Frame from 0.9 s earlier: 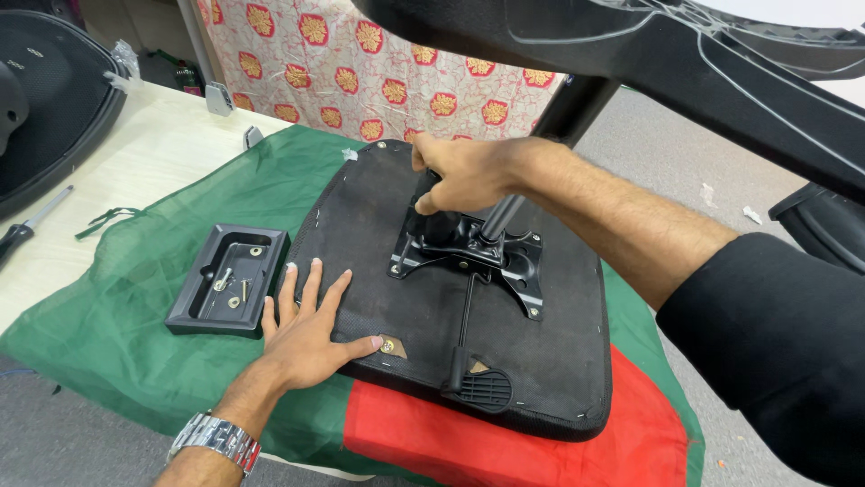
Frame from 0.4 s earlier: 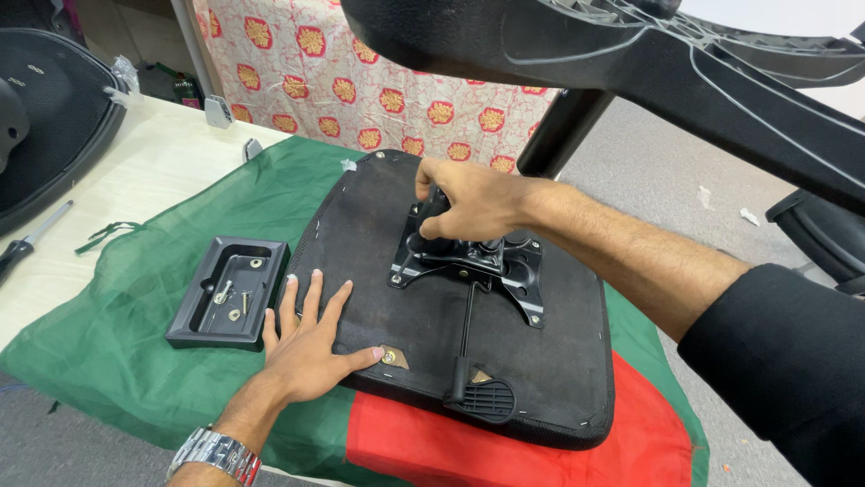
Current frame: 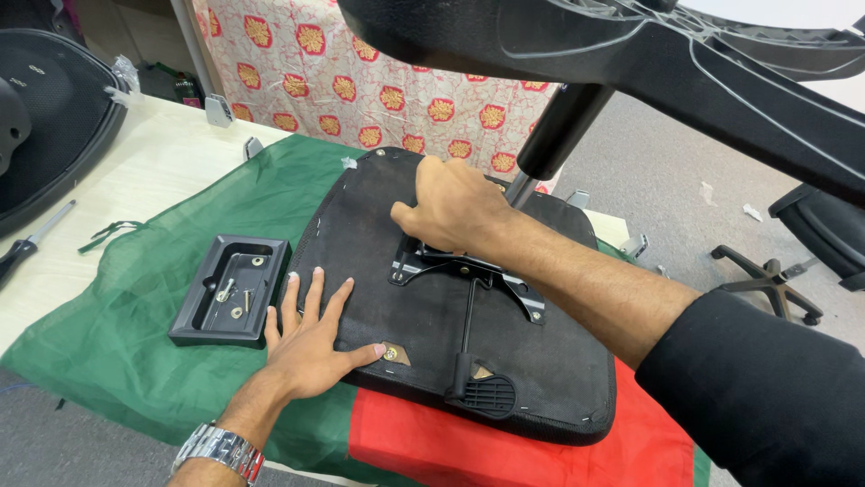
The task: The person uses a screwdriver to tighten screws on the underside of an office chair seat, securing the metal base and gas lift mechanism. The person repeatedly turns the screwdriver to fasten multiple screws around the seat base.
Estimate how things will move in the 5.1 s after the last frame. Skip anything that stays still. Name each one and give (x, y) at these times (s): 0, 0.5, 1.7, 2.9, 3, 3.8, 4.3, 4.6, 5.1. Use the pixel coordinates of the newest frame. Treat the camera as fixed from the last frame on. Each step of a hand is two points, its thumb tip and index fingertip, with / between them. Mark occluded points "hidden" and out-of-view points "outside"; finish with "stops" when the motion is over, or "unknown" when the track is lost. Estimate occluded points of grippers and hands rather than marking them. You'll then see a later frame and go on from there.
black tilt tension knob: (432, 216) (427, 202) (429, 211) (432, 208) (428, 210) (414, 215) (427, 211) (435, 215) (438, 209)
right hand: (394, 205)/(433, 193) (394, 205)/(416, 192) (411, 232)/(422, 198) (419, 230)/(417, 204) (417, 235)/(409, 207) (388, 225)/(415, 214) (401, 224)/(447, 202) (421, 230)/(434, 204) (431, 226)/(458, 207)

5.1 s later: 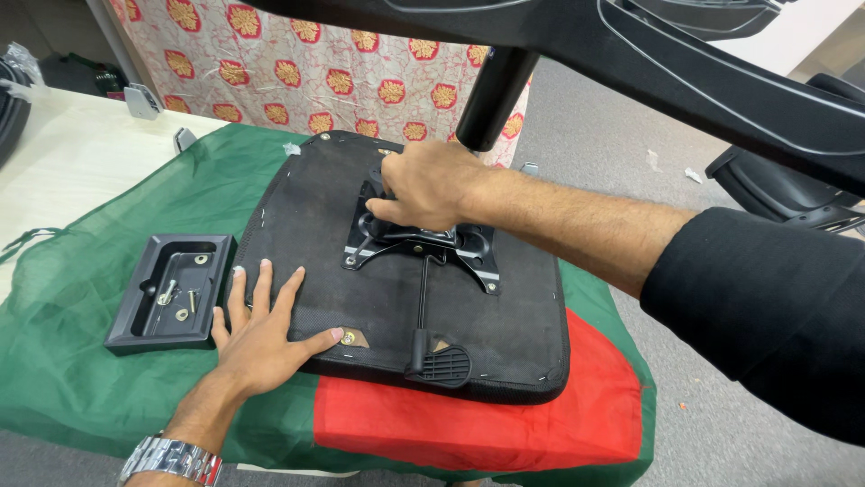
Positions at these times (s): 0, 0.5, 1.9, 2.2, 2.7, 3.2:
black-handled flathead screwdriver: hidden hidden (528, 313) (552, 340) (606, 336) (609, 340)
left hand: (340, 339)/(299, 270) (340, 340)/(297, 274) (312, 333)/(301, 278) (294, 321)/(218, 288) (280, 314)/(240, 311) (287, 323)/(219, 321)
right hand: (373, 209)/(401, 188) (389, 222)/(381, 199) (546, 346)/(551, 320) (561, 368)/(579, 370) (554, 355)/(595, 368) (564, 355)/(594, 370)

